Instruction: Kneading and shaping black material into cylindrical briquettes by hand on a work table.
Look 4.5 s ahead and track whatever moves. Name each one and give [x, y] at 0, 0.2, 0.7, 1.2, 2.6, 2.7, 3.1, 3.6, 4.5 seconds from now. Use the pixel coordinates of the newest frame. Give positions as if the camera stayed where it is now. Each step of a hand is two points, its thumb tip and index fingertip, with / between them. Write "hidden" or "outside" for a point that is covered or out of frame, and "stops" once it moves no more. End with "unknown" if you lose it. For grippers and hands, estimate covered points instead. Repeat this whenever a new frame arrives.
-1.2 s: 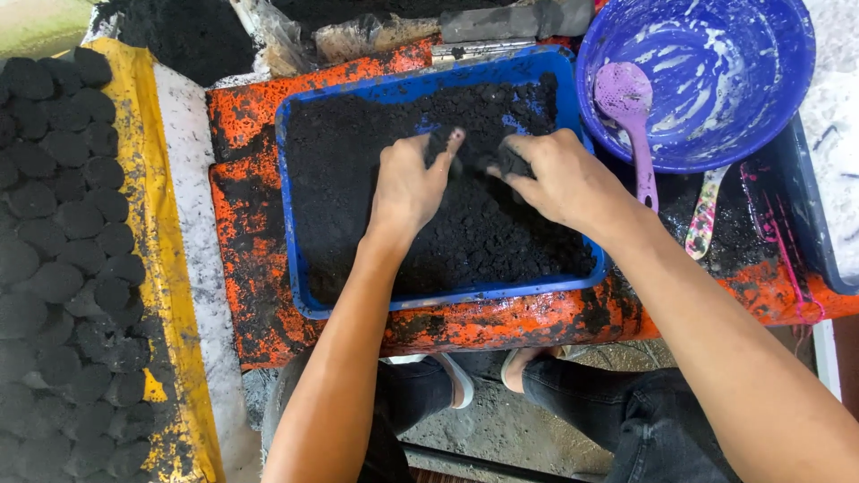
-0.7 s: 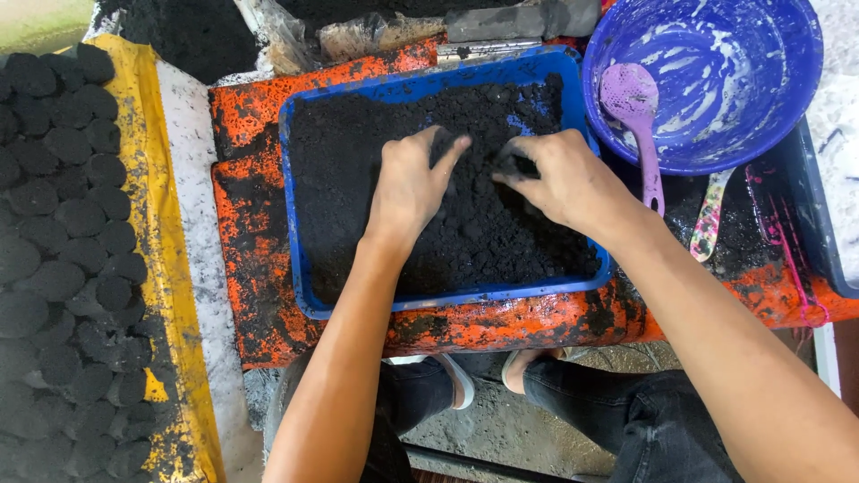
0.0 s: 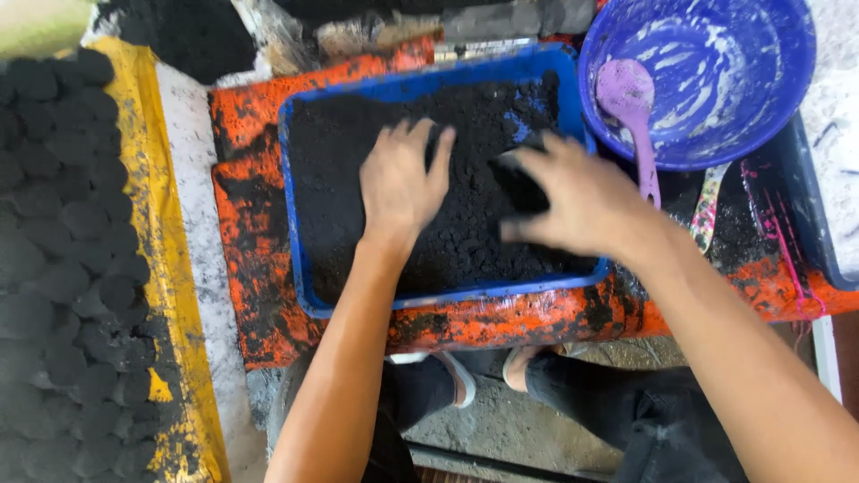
left hand: [455, 131]/[433, 127] [497, 168]/[452, 132] [468, 131]/[440, 134] [467, 164]/[447, 142] [469, 171]/[461, 131] [457, 169]/[454, 144] [468, 185]/[454, 148] [465, 248]/[462, 208] [472, 175]/[442, 197]
right hand: [484, 245]/[515, 162] [479, 297]/[505, 167] [477, 178]/[472, 162] [515, 182]/[516, 157] [492, 189]/[489, 162] [503, 187]/[501, 183] [503, 234]/[515, 169] [537, 260]/[542, 244] [504, 183]/[514, 182]

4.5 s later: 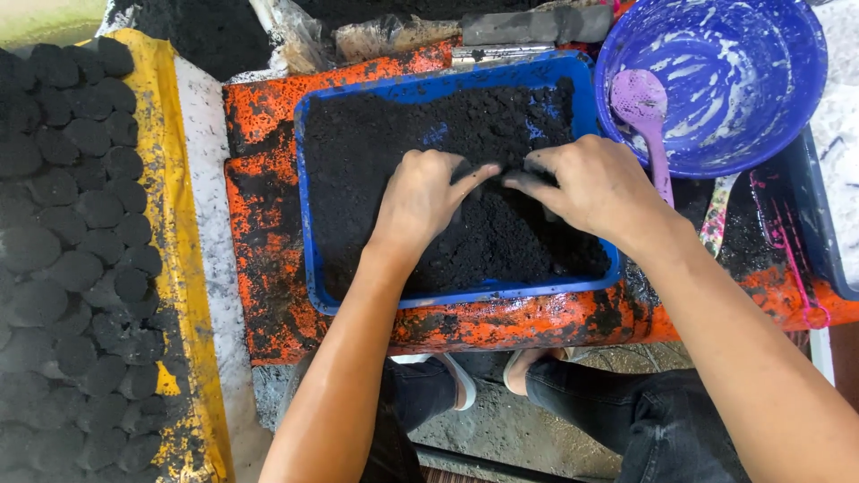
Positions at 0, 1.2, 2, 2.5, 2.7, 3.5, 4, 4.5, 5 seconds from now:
black crumbly briquette mixture: [475, 196] [495, 154] [487, 193] [483, 193] [485, 193] [482, 193] [483, 192] [482, 193] [490, 191]
left hand: [490, 171]/[458, 193] [510, 143]/[480, 125] [488, 151]/[467, 191] [487, 148]/[468, 186] [486, 127]/[465, 193] [483, 161]/[481, 145] [480, 140]/[472, 149] [471, 127]/[457, 165] [513, 161]/[479, 127]
right hand: [522, 179]/[531, 179] [494, 139]/[505, 139] [523, 183]/[528, 178] [513, 177]/[534, 198] [502, 170]/[516, 151] [519, 172]/[533, 182] [524, 170]/[529, 178] [533, 196]/[539, 176] [483, 248]/[499, 141]

